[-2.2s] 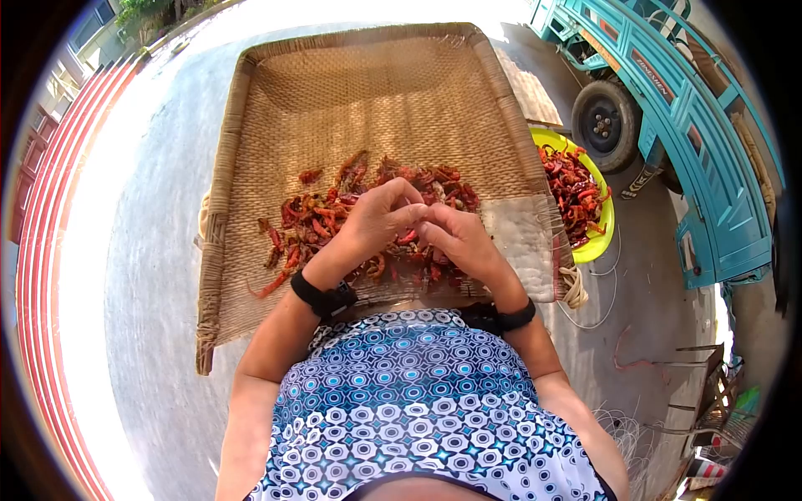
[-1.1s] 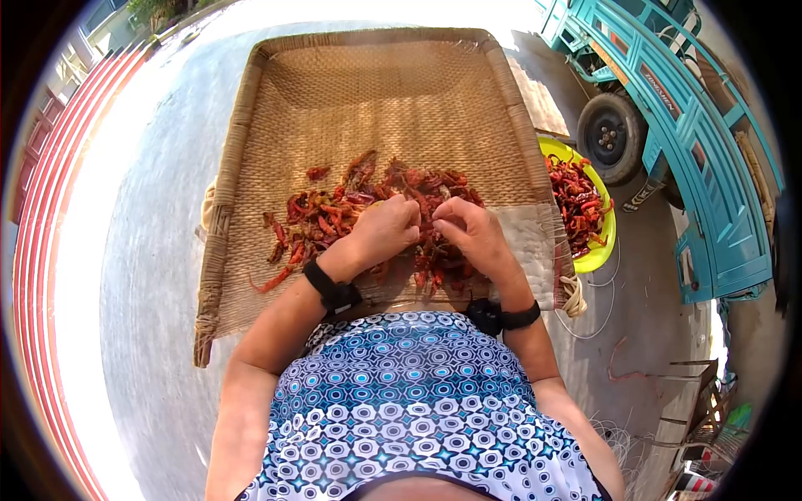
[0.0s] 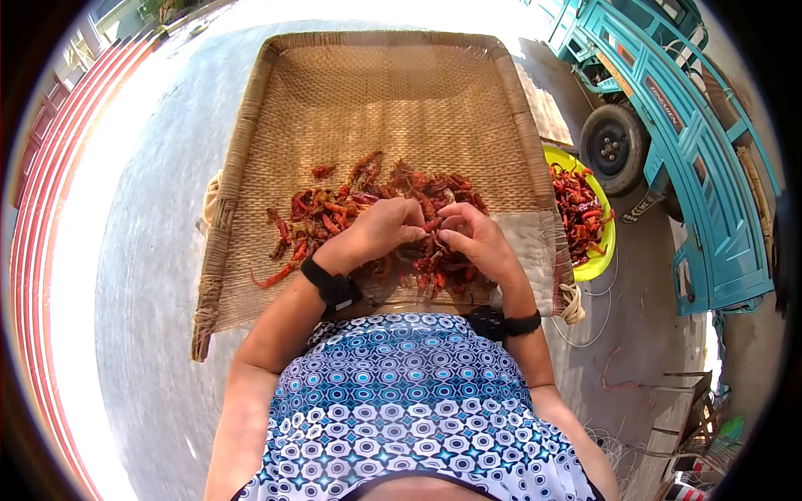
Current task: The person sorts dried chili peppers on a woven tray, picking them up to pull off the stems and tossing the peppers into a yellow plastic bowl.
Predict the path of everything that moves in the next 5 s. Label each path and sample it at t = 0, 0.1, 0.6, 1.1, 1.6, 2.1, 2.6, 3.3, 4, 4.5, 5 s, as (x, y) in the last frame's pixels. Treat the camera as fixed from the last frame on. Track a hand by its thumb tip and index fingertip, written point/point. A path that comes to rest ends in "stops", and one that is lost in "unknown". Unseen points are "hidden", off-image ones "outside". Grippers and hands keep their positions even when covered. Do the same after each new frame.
slender red-orange dried chili: hidden hidden hidden hidden hidden hidden (427, 214) (508, 172) hidden hidden hidden
dark red dried chili: hidden hidden hidden hidden hidden hidden hidden hidden (432, 218) (548, 172) hidden
left hand: (422, 235)/(418, 227) (422, 234)/(420, 225) (420, 237)/(424, 225) (410, 250)/(427, 236) (411, 242)/(411, 231) (408, 241)/(407, 229) (413, 211)/(414, 208) (408, 219)/(414, 207) (426, 226)/(428, 211) (391, 242)/(395, 234) (415, 229)/(413, 222)
right hand: (443, 233)/(441, 220) (444, 228)/(442, 218) (440, 239)/(438, 238) (555, 190)/(541, 181) (444, 224)/(440, 220) (438, 227)/(437, 218) (437, 229)/(437, 220) (514, 189)/(499, 186) (438, 217)/(434, 212) (550, 185)/(541, 176) (425, 234)/(426, 241)

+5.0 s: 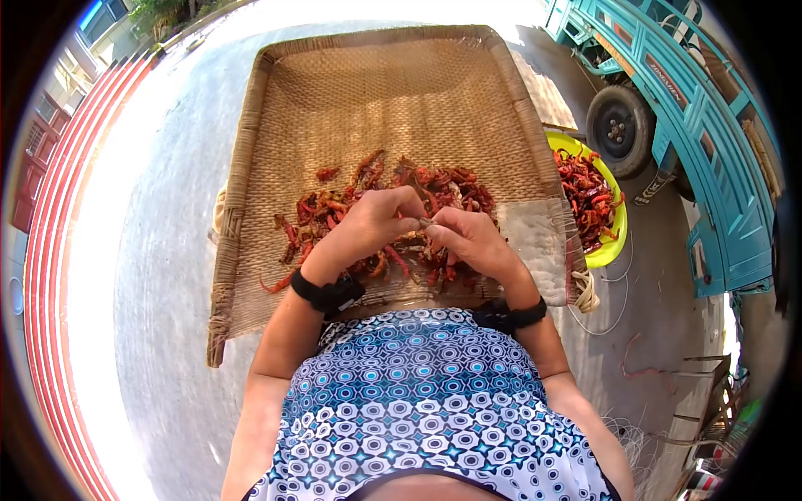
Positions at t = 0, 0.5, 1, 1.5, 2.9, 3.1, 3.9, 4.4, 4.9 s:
thin orange-red dried chili: hidden hidden hidden (436, 214) (524, 146) hidden hidden hidden hidden
yellow-orange dried chili: hidden hidden hidden hidden (393, 180) (394, 181) (494, 142) hidden hidden
left hand: (419, 225)/(417, 218) (389, 210)/(396, 194) (390, 210)/(389, 202) (396, 204)/(397, 194) (389, 181)/(390, 176) (381, 167)/(383, 162) (386, 192)/(387, 186) (378, 224)/(379, 215) (392, 199)/(396, 197)
right hand: (430, 229)/(431, 237) (552, 167)/(534, 163) (435, 224)/(447, 219) (432, 215)/(442, 211) (525, 164)/(512, 161) (505, 168)/(492, 164) (501, 168)/(486, 171) (444, 197)/(436, 197) (414, 206)/(418, 211)

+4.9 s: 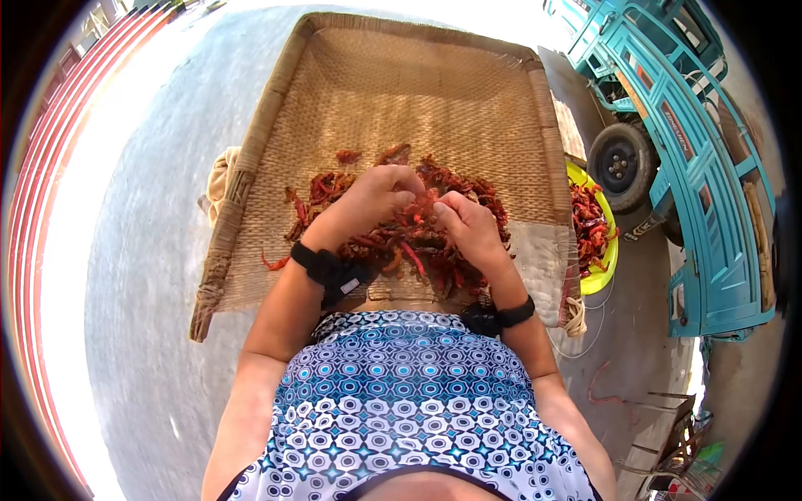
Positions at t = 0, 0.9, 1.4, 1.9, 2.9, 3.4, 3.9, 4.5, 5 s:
bright orange-red dried chili: (426, 203) (453, 195) (453, 200) (443, 201) (436, 194) hidden hidden hidden hidden
slender red dried chili: hidden hidden hidden hidden hidden hidden (421, 203) (580, 166) hidden
left hand: (415, 196)/(419, 195) (436, 215)/(441, 201) (436, 204)/(433, 204) (439, 206)/(439, 209) (424, 188)/(422, 190) (379, 208)/(380, 198) (416, 206)/(415, 202) (415, 176)/(413, 178) (424, 198)/(420, 200)
right hand: (435, 206)/(435, 212) (474, 200)/(469, 217) (470, 204)/(474, 214) (450, 198)/(460, 205) (444, 210)/(437, 220) (541, 179)/(527, 173) (426, 203)/(429, 208) (560, 179)/(545, 177) (423, 213)/(425, 220)

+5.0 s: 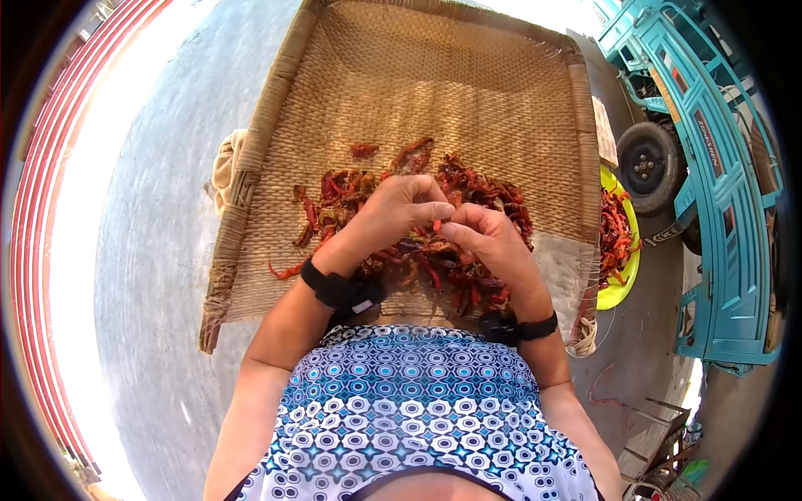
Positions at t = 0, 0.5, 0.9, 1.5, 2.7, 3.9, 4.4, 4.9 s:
left hand: (447, 210)/(442, 210) (393, 223)/(393, 219) (394, 221)/(396, 218) (403, 220)/(401, 214) (411, 218)/(412, 212) (389, 194)/(389, 184) (415, 204)/(422, 188) (395, 196)/(395, 188)
right hand: (445, 227)/(446, 232) (602, 203)/(584, 188) (462, 216)/(454, 218) (430, 240)/(431, 228) (483, 212)/(476, 205) (470, 204)/(460, 208) (447, 210)/(446, 226) (599, 207)/(584, 198)

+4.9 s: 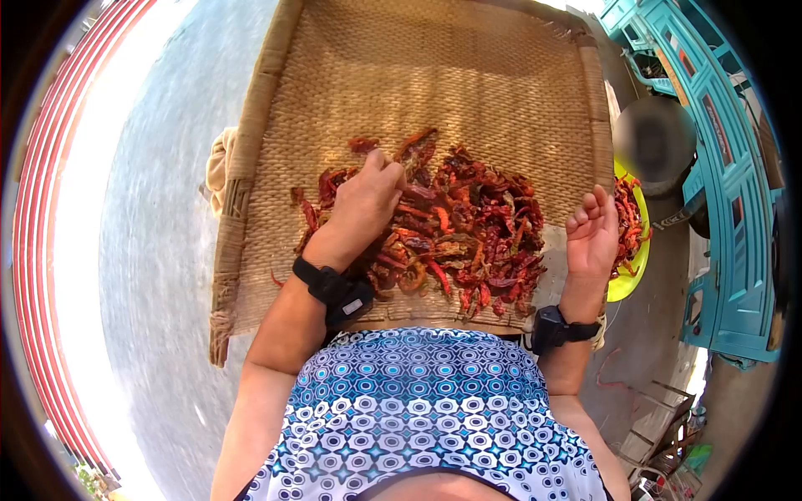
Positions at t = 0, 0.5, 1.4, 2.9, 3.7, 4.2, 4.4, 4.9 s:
broad dark red dried chili: (420, 195) (428, 200) (611, 176) hidden hidden hidden hidden hidden
yellowish-brown dried chili: hidden hidden hidden hidden (418, 188) (579, 149) hidden hidden
left hand: (398, 189)/(399, 181) (405, 195)/(409, 183) (389, 176)/(396, 160) (407, 188)/(422, 173) (384, 159)/(395, 154) (393, 194)/(403, 179) (393, 208)/(401, 195) (429, 192)/(422, 184)
right hand: (611, 198)/(596, 189) (447, 215)/(450, 194) (610, 186)/(600, 180) (618, 184)/(599, 169) (426, 209)/(422, 225) (585, 175)/(571, 173) (632, 195)/(623, 184) (436, 209)/(434, 214)

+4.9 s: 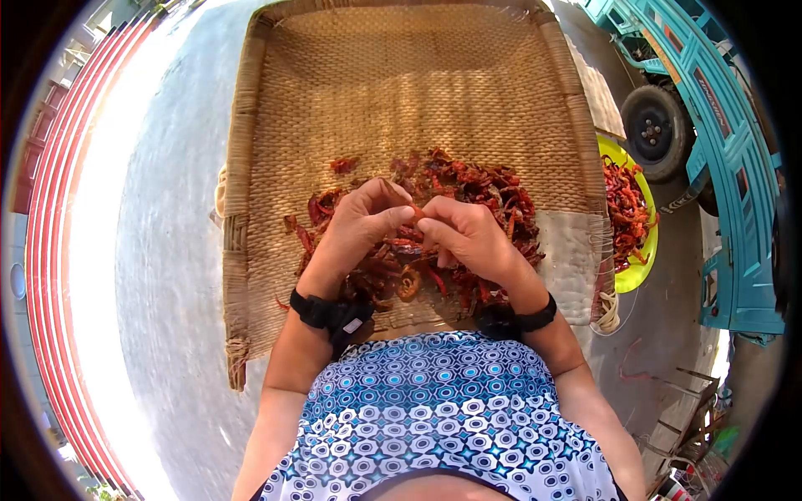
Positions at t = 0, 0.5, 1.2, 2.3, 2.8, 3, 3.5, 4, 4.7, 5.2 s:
small orange dried chili: (417, 213) (607, 154) hidden hidden hidden hidden hidden hidden hidden hidden
long orange-red dried chili: hidden hidden hidden (407, 178) (427, 210) (449, 195) (435, 216) (644, 188) hidden hidden
left hand: (412, 208)/(407, 201) (386, 217)/(388, 202) (416, 222)/(415, 218) (398, 199)/(398, 193) (415, 220)/(420, 217) (415, 219)/(419, 211) (422, 242)/(426, 223) (422, 252)/(427, 238) (414, 214)/(416, 211) (352, 189)/(351, 174)
right hand: (422, 223)/(422, 229) (610, 170)/(594, 159) (429, 222)/(429, 223) (518, 175)/(501, 175) (441, 196)/(442, 213) (474, 176)/(465, 194) (466, 205)/(459, 211) (612, 184)/(596, 174) (458, 228)/(455, 229) (586, 179)/(569, 167)

